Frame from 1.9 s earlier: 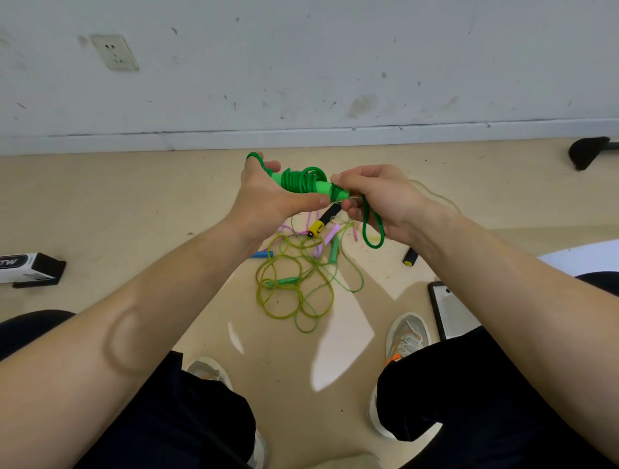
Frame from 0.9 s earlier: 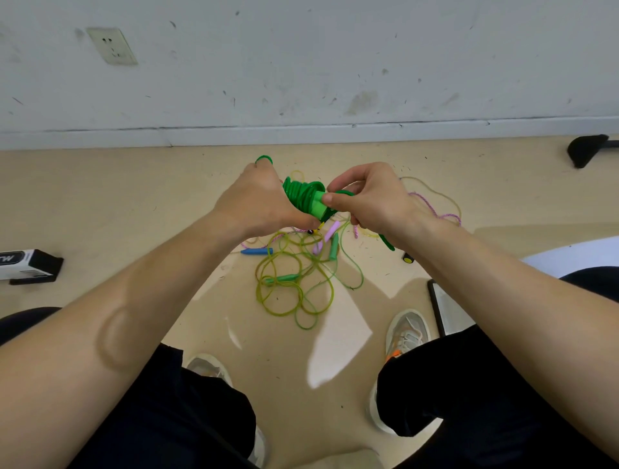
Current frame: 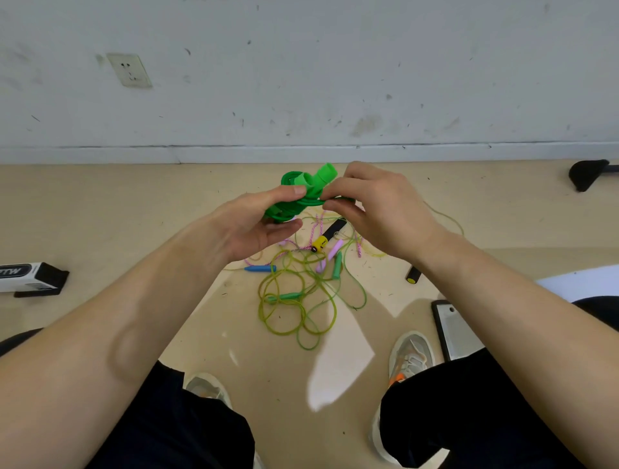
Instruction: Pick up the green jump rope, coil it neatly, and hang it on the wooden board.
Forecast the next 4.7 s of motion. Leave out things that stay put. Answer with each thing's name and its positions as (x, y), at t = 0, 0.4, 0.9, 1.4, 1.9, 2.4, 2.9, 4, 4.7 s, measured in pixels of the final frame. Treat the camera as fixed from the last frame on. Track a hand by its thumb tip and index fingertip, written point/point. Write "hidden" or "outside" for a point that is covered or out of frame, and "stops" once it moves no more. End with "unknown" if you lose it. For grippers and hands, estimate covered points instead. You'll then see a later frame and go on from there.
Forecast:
dark green jump rope: (300, 191) (313, 206) (320, 216) (315, 219) (326, 235) (316, 237) (316, 239) (317, 258) (312, 229)
left hand: (306, 193)/(307, 196) (325, 215)/(324, 217) (330, 226)/(327, 230) (329, 238)/(321, 232) (332, 253)/(332, 247) (319, 263)/(319, 250) (317, 266)/(320, 252) (313, 287)/(320, 236) (315, 261)/(312, 199)
right hand: (326, 200)/(323, 196) (334, 201)/(335, 193) (341, 212)/(333, 205) (340, 231)/(345, 224) (352, 245)/(347, 242) (340, 251)/(332, 246) (339, 257)/(329, 251) (342, 268)/(354, 276) (364, 215)/(328, 206)

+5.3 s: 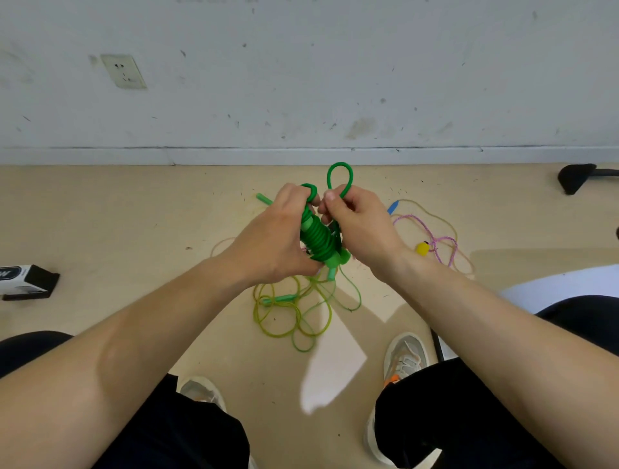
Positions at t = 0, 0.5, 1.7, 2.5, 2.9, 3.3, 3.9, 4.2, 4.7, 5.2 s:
dark green jump rope: (319, 234) (316, 219) (317, 229) (317, 220) (318, 221) (312, 228) (303, 222) (280, 202) (275, 193) (284, 190)
left hand: (325, 265)/(319, 207) (317, 203)/(326, 202) (306, 208)/(310, 212) (302, 189)/(298, 193) (305, 188)/(297, 194) (298, 194)/(294, 192) (274, 187)/(271, 193) (244, 174)/(240, 180) (239, 181)/(237, 181) (254, 178)/(256, 187)
right hand: (328, 191)/(321, 211) (331, 185)/(328, 210) (321, 191)/(339, 227) (334, 195)/(319, 188) (328, 182)/(300, 175) (316, 185)/(306, 188) (332, 203)/(310, 190) (321, 192)/(316, 185) (317, 194)/(302, 186) (317, 189)/(307, 175)

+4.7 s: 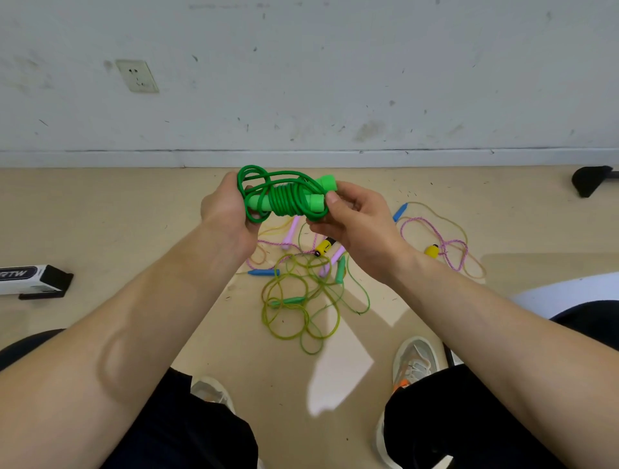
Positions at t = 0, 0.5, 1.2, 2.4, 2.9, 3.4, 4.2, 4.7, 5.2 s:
dark green jump rope: (287, 196) (296, 194) (282, 200) (313, 222) (309, 234) (310, 230) (293, 134) outside hidden
left hand: (251, 184)/(249, 184) (266, 181)/(268, 190) (262, 188)/(270, 186) (298, 169)/(288, 191) (291, 174)/(283, 200) (300, 175)/(283, 195) (289, 78)/(272, 96) outside unknown
right hand: (329, 197)/(313, 189) (329, 192)/(319, 178) (311, 206)/(306, 182) (297, 249)/(303, 198) (300, 250)/(320, 247) (297, 249)/(316, 215) (299, 117)/(296, 103) outside unknown

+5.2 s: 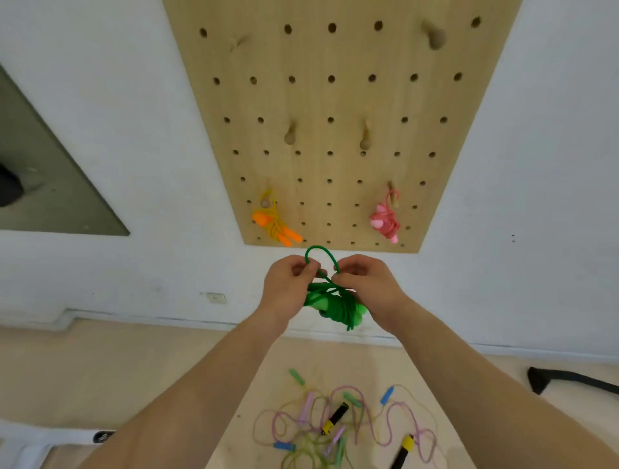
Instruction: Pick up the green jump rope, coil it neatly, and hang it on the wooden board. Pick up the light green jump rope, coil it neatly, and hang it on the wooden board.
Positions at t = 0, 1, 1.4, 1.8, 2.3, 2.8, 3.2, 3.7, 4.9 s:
dark green jump rope: (335, 302) (294, 174) (294, 169) (295, 168) (295, 168) (295, 168) hidden hidden hidden
light green jump rope: (334, 457) (334, 457) (334, 457) (334, 457) (334, 457) (334, 457) (334, 457) (334, 457) outside
left hand: (313, 261)/(318, 269) (278, 141)/(281, 145) (285, 142)/(287, 144) (280, 147)/(272, 138) (279, 212)/(272, 210) (277, 285)/(271, 270) (285, 362)/(281, 353) (305, 418)/(301, 412) outside
right hand: (333, 282)/(335, 272) (298, 151)/(300, 146) (297, 149)/(298, 146) (313, 151)/(309, 143) (338, 197)/(337, 188) (335, 286)/(336, 269) (327, 357)/(325, 342) (324, 414)/(324, 404) outside/(325, 465)

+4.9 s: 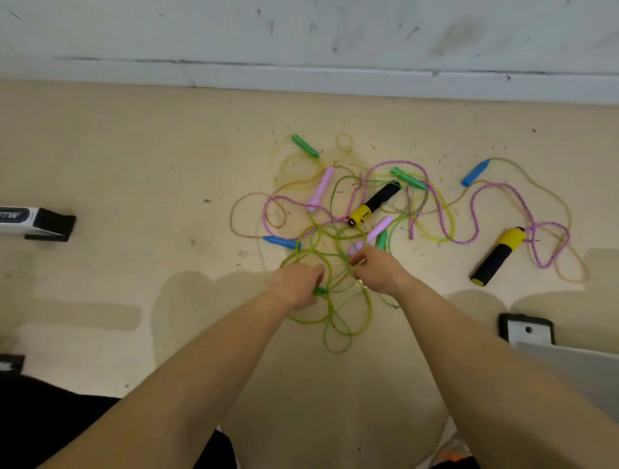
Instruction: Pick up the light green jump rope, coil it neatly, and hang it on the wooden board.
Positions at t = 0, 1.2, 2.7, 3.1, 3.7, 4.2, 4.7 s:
left hand: (312, 294)/(315, 282) (257, 133)/(283, 172) (352, 187)/(362, 211) (316, 79)/(331, 114) (160, 40)/(185, 55) (372, 188)/(381, 217) (266, 7)/(288, 36)
right hand: (362, 267)/(354, 260) (429, 162)/(409, 184) (397, 103)/(363, 111) (458, 106)/(405, 150) (340, 271)/(341, 289) (477, 42)/(463, 34) (414, 199)/(381, 182)

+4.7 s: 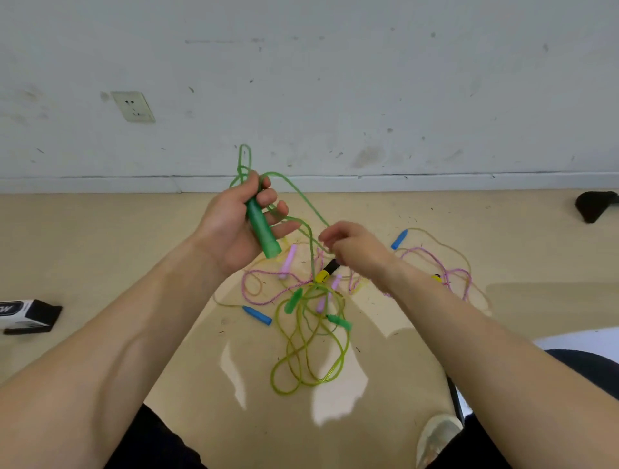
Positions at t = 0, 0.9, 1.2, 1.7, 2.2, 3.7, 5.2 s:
light green jump rope: (266, 220) (255, 216) (245, 219) (284, 245) (296, 236) (258, 230) (296, 305)
left hand: (260, 174)/(271, 185) (210, 188)/(223, 193) (194, 195)/(206, 200) (291, 226)/(297, 236) (289, 219)/(300, 225) (227, 190)/(238, 198) (336, 291)/(335, 302)
right hand: (341, 250)/(321, 243) (331, 223)/(337, 230) (352, 248)/(363, 261) (326, 192)/(324, 210) (355, 163)/(353, 181) (333, 264)/(321, 271) (330, 283)/(304, 261)

